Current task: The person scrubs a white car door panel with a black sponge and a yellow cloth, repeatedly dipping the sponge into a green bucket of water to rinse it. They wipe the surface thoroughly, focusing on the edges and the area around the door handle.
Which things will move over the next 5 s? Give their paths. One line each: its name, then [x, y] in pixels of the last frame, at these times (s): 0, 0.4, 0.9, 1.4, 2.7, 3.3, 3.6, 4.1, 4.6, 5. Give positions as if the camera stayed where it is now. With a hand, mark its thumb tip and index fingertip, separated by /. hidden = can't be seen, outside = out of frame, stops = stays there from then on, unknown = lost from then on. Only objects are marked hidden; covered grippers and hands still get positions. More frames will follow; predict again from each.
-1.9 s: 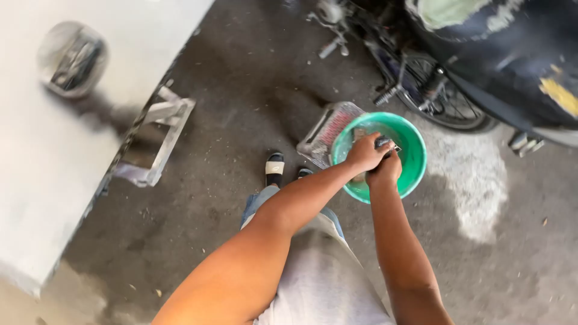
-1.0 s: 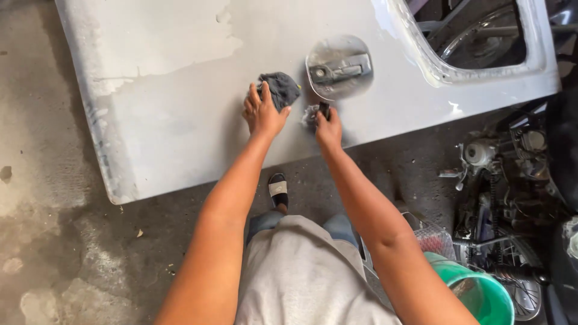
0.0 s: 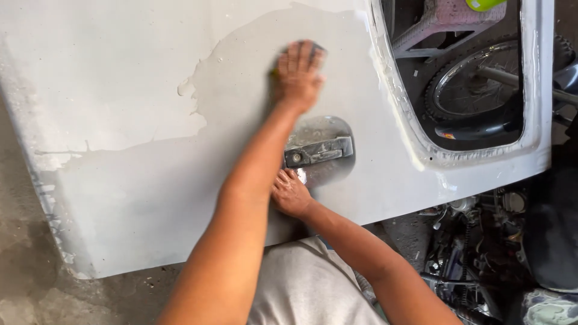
gray and yellow cloth: [300, 60] [253, 52] [191, 122] [199, 122] [200, 134] stops
black sanding sponge block: [276, 161] [253, 167] [242, 168] [229, 156] [218, 37] [217, 31] [230, 141] [226, 118] [222, 58] [275, 41]
left hand: [322, 75]/[320, 47] [243, 71]/[260, 44] [208, 150]/[201, 144] [213, 134]/[204, 110] [211, 142]/[202, 123] stops
right hand: [270, 191]/[264, 180] [265, 180]/[258, 171] [251, 181]/[243, 172] [242, 169]/[230, 158] [232, 51]/[219, 37] [227, 44]/[218, 34] [245, 151]/[230, 138] [242, 133]/[227, 119] [241, 75]/[225, 62] [281, 51]/[275, 43]

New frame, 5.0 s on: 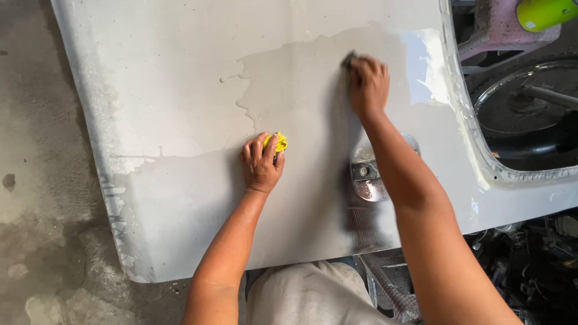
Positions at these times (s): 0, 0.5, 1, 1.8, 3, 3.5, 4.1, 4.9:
gray and yellow cloth: [273, 144] [263, 166] [268, 168] [267, 169] [227, 158] [204, 165] [204, 167] [195, 167]
black sanding sponge block: [350, 61] [288, 136] [298, 134] [290, 65] [292, 97] [278, 98] [282, 95] [221, 155]
left hand: [280, 152]/[275, 135] [270, 173]/[266, 157] [271, 174]/[267, 158] [270, 175]/[266, 160] [236, 166]/[227, 153] [210, 168]/[199, 159] [212, 171]/[200, 161] [201, 166]/[191, 159]
right hand: [354, 71]/[351, 63] [304, 151]/[293, 138] [293, 144]/[298, 132] [291, 78]/[291, 64] [300, 113]/[292, 99] [290, 112]/[281, 102] [280, 112]/[276, 105] [236, 159]/[225, 153]

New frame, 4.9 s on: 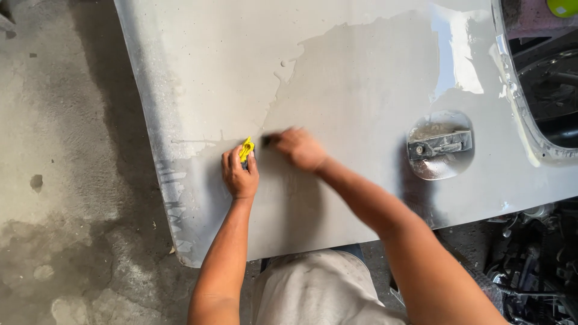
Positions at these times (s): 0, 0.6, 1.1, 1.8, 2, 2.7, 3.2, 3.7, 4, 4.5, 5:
gray and yellow cloth: [246, 152] [243, 149] [241, 149] [241, 148] [236, 149] [240, 146] [243, 150] [318, 89] [322, 137] [314, 144] [229, 164]
black sanding sponge block: [270, 141] [304, 70] [280, 96] [331, 53] [253, 128] [293, 153] [262, 161] [334, 165] [335, 167] [338, 158] [261, 169]
left hand: [251, 151]/[241, 144] [247, 150]/[236, 144] [244, 147]/[234, 143] [246, 147]/[236, 144] [241, 147]/[231, 144] [246, 148]/[236, 143] [247, 150]/[236, 148] [324, 97]/[315, 85] [321, 146]/[320, 131] [314, 155]/[314, 141] [235, 163]/[225, 159]
right hand: [285, 145]/[274, 138] [310, 89]/[303, 82] [296, 110]/[282, 100] [332, 65]/[331, 53] [268, 138]/[259, 131] [310, 167]/[297, 158] [276, 168]/[266, 159] [339, 178]/[336, 167] [341, 181]/[338, 171] [348, 171]/[341, 159] [275, 174]/[267, 167]

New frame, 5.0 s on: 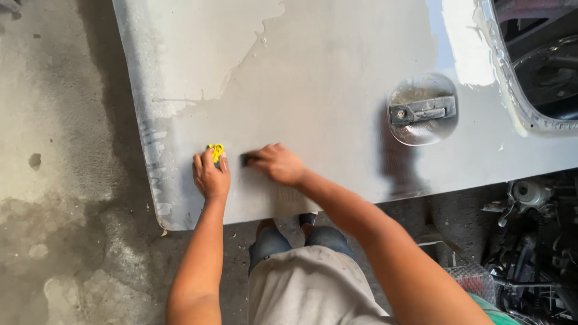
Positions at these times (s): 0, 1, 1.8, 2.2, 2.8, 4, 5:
gray and yellow cloth: [215, 154] [261, 150] [260, 150] [259, 150] [262, 151] [260, 149] [236, 152]
black sanding sponge block: [248, 160] [293, 123] [348, 63] [317, 56] [339, 32] [275, 178] [280, 78]
left hand: [222, 153]/[211, 149] [269, 151]/[260, 141] [266, 152]/[257, 143] [265, 153]/[256, 144] [268, 154]/[260, 143] [266, 152]/[258, 144] [241, 151]/[231, 146]
right hand: [262, 164]/[254, 158] [303, 137]/[294, 127] [345, 74]/[346, 66] [325, 69]/[320, 59] [337, 48]/[335, 37] [291, 187]/[280, 181] [291, 94]/[284, 82]

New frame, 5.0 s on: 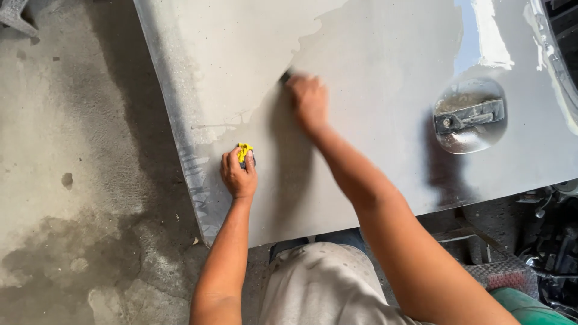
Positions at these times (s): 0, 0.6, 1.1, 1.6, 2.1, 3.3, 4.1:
gray and yellow cloth: [244, 154] [354, 116] [228, 163] [328, 176] [305, 175] outside outside
black sanding sponge block: [287, 79] [397, 153] [315, 182] [391, 157] [331, 188] outside outside
left hand: [249, 153]/[239, 148] [356, 124]/[352, 111] [233, 163]/[223, 159] [328, 182]/[327, 170] [312, 179]/[304, 172] outside outside
right hand: [298, 95]/[292, 82] [391, 167]/[394, 156] [329, 199]/[320, 182] [386, 169]/[393, 158] [331, 203]/[331, 192] outside outside

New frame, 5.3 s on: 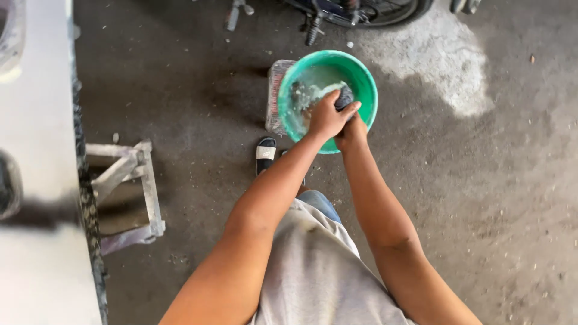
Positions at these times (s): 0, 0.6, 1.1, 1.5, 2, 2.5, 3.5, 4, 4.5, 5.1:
gray and yellow cloth: [342, 97] [259, 115] [74, 184] [33, 260] [42, 258] outside outside outside outside outside
black sanding sponge block: hidden [284, 111] [109, 161] [65, 217] [28, 241] outside outside outside outside outside
left hand: [357, 101]/[342, 96] [267, 114]/[258, 112] [69, 180]/[57, 185] [47, 262]/[29, 271] [66, 247]/[49, 237] outside outside outside outside outside
right hand: [353, 106]/[345, 102] [282, 115]/[280, 102] [101, 166]/[99, 150] [65, 221]/[54, 213] [38, 240]/[24, 239] [4, 313]/outside outside outside outside outside

